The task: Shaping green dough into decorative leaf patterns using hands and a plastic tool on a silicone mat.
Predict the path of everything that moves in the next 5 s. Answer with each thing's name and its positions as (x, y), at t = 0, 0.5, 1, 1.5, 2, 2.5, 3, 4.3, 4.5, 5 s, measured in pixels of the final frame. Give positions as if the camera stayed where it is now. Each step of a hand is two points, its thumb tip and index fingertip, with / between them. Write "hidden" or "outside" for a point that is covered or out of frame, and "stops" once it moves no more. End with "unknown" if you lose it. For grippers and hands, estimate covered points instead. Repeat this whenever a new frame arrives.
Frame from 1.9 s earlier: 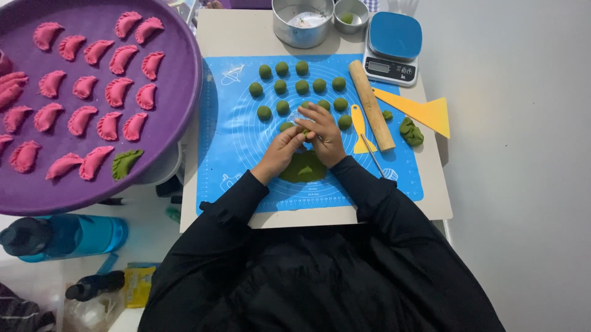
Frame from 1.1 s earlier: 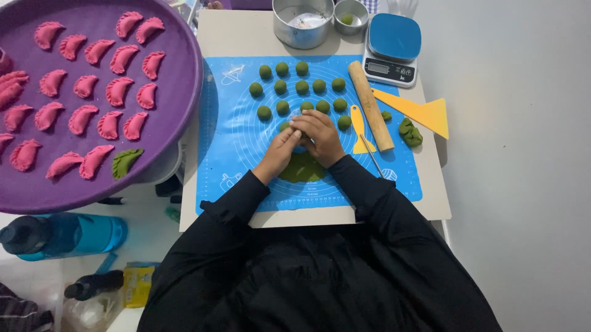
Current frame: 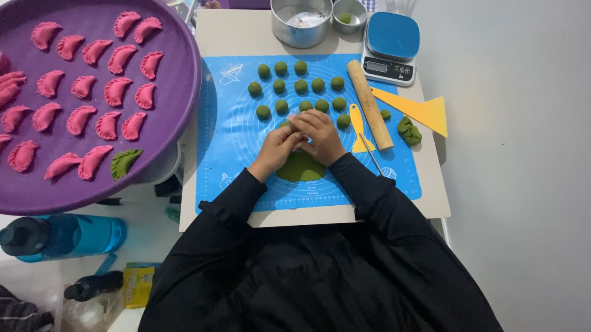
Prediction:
small green dough dumpling: hidden (301, 134) (304, 135) (303, 135) (306, 130) (300, 135) (300, 134) (322, 121) (313, 126) (303, 129)
left hand: (302, 131)/(308, 132) (298, 128)/(309, 132) (303, 132)/(307, 136) (296, 130)/(303, 139) (297, 127)/(305, 122) (307, 138)/(307, 132) (297, 128)/(305, 128) (303, 132)/(296, 132) (309, 136)/(299, 123) (306, 138)/(303, 140)
right hand: (287, 144)/(290, 119) (294, 136)/(291, 122) (294, 135)/(294, 128) (293, 143)/(292, 121) (298, 136)/(297, 124) (292, 136)/(295, 129) (289, 146)/(291, 121) (316, 127)/(313, 117) (305, 137)/(305, 122) (291, 132)/(291, 125)

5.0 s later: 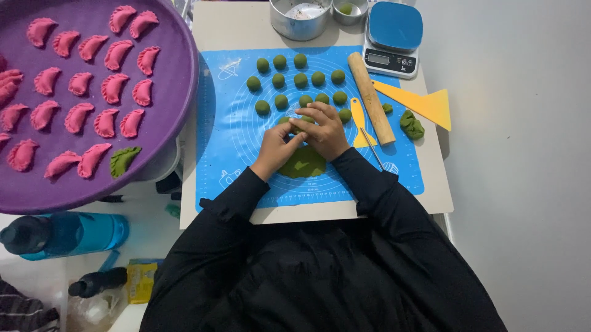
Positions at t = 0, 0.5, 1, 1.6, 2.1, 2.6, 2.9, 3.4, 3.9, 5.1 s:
left hand: (306, 133)/(303, 136) (298, 126)/(299, 137) (303, 129)/(311, 138) (302, 128)/(303, 139) (306, 131)/(311, 122) (305, 126)/(307, 122) (301, 126)/(305, 127) (303, 131)/(311, 131) (302, 127)/(308, 127) (307, 127)/(312, 132)
right hand: (290, 128)/(290, 121) (296, 138)/(293, 111) (302, 132)/(298, 122) (299, 143)/(294, 116) (307, 131)/(297, 126) (304, 134)/(291, 110) (289, 144)/(288, 116) (294, 134)/(292, 124) (302, 144)/(288, 114) (295, 132)/(294, 121)

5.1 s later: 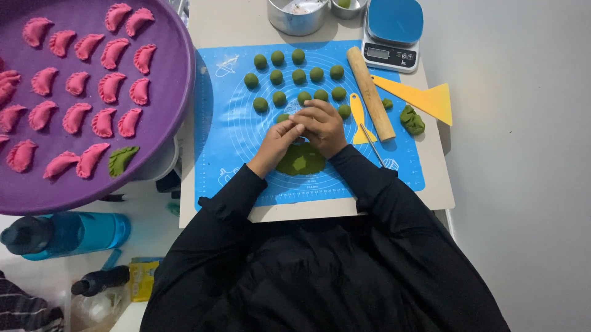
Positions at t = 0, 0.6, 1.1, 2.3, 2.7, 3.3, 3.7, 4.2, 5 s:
small green dough dumpling: hidden (292, 121) (304, 125) (299, 125) (299, 125) (299, 123) (294, 121) (298, 125) (300, 129)
left hand: (305, 123)/(309, 129) (294, 121)/(297, 128) (296, 125)/(307, 130) (294, 118)/(304, 123) (299, 122)/(309, 128) (302, 126)/(304, 128) (293, 121)/(299, 127) (299, 124)/(301, 136) (296, 129)/(297, 133)
right hand: (292, 128)/(291, 117) (290, 136)/(291, 109) (296, 130)/(294, 118) (285, 137)/(287, 110) (293, 125)/(289, 121) (291, 126)/(289, 113) (296, 132)/(292, 105) (295, 140)/(289, 116) (290, 141)/(287, 119)

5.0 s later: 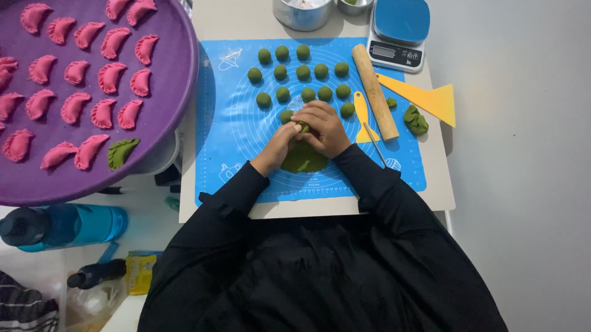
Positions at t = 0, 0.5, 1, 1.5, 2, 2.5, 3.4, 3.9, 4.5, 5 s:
small green dough dumpling: (304, 127) (307, 125) (306, 123) (309, 129) (305, 124) (301, 120) (297, 117) (301, 120) stops
left hand: (299, 127)/(300, 131) (303, 122)/(308, 132) (306, 129)/(309, 141) (308, 128)/(316, 125) (305, 126)/(309, 127) (296, 115)/(306, 116) (297, 116)/(301, 114) (296, 122)/(305, 111) (301, 121)/(310, 118) (303, 124)/(306, 122)
right hand: (294, 138)/(292, 117) (302, 135)/(294, 120) (301, 131)/(294, 109) (304, 139)/(293, 113) (298, 142)/(291, 108) (290, 130)/(294, 103) (292, 124)/(296, 105) (295, 126)/(295, 107) (299, 133)/(299, 118) (292, 132)/(294, 112)

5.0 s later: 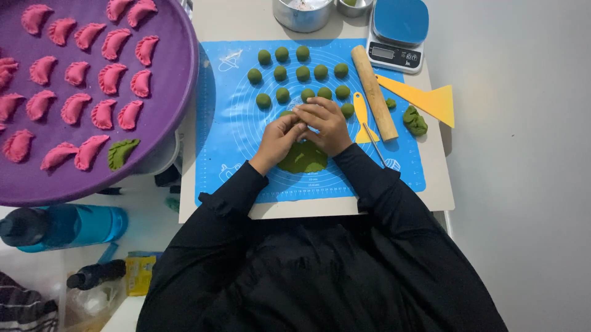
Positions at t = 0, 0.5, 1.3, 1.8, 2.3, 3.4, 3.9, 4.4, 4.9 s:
left hand: (304, 124)/(307, 122) (299, 116)/(308, 111) (304, 122)/(310, 120) (295, 115)/(299, 112) (295, 115)/(307, 112) (304, 125)/(303, 108) (297, 116)/(300, 114) (304, 126)/(306, 109) (299, 117)/(305, 110)
right hand: (293, 132)/(294, 112) (293, 129)/(296, 107) (298, 135)/(297, 115) (296, 129)/(298, 111) (299, 123)/(312, 131) (303, 120)/(306, 127) (291, 132)/(307, 126) (301, 125)/(311, 124) (301, 125)/(302, 110)

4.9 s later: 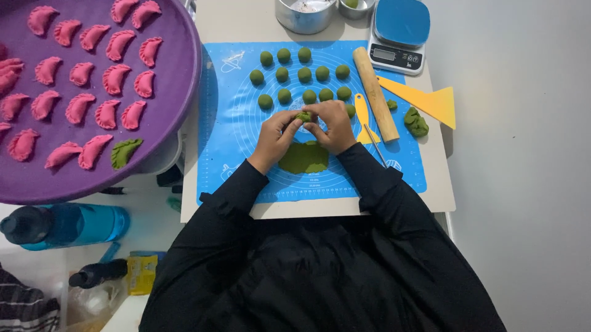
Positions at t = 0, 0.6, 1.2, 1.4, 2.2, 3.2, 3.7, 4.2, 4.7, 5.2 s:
left hand: (300, 117)/(306, 111) (306, 122)/(312, 113) (304, 121)/(309, 114) (301, 123)/(310, 124) (301, 116)/(305, 122) (301, 119)/(309, 130) (307, 126)/(313, 117) (307, 126)/(308, 122) (303, 118)/(316, 126) (312, 126)/(308, 114)
right hand: (302, 126)/(303, 111) (304, 123)/(312, 117) (302, 128)/(307, 117) (302, 129)/(310, 121) (299, 130)/(304, 117) (297, 128)/(298, 118) (299, 130)/(299, 116) stops

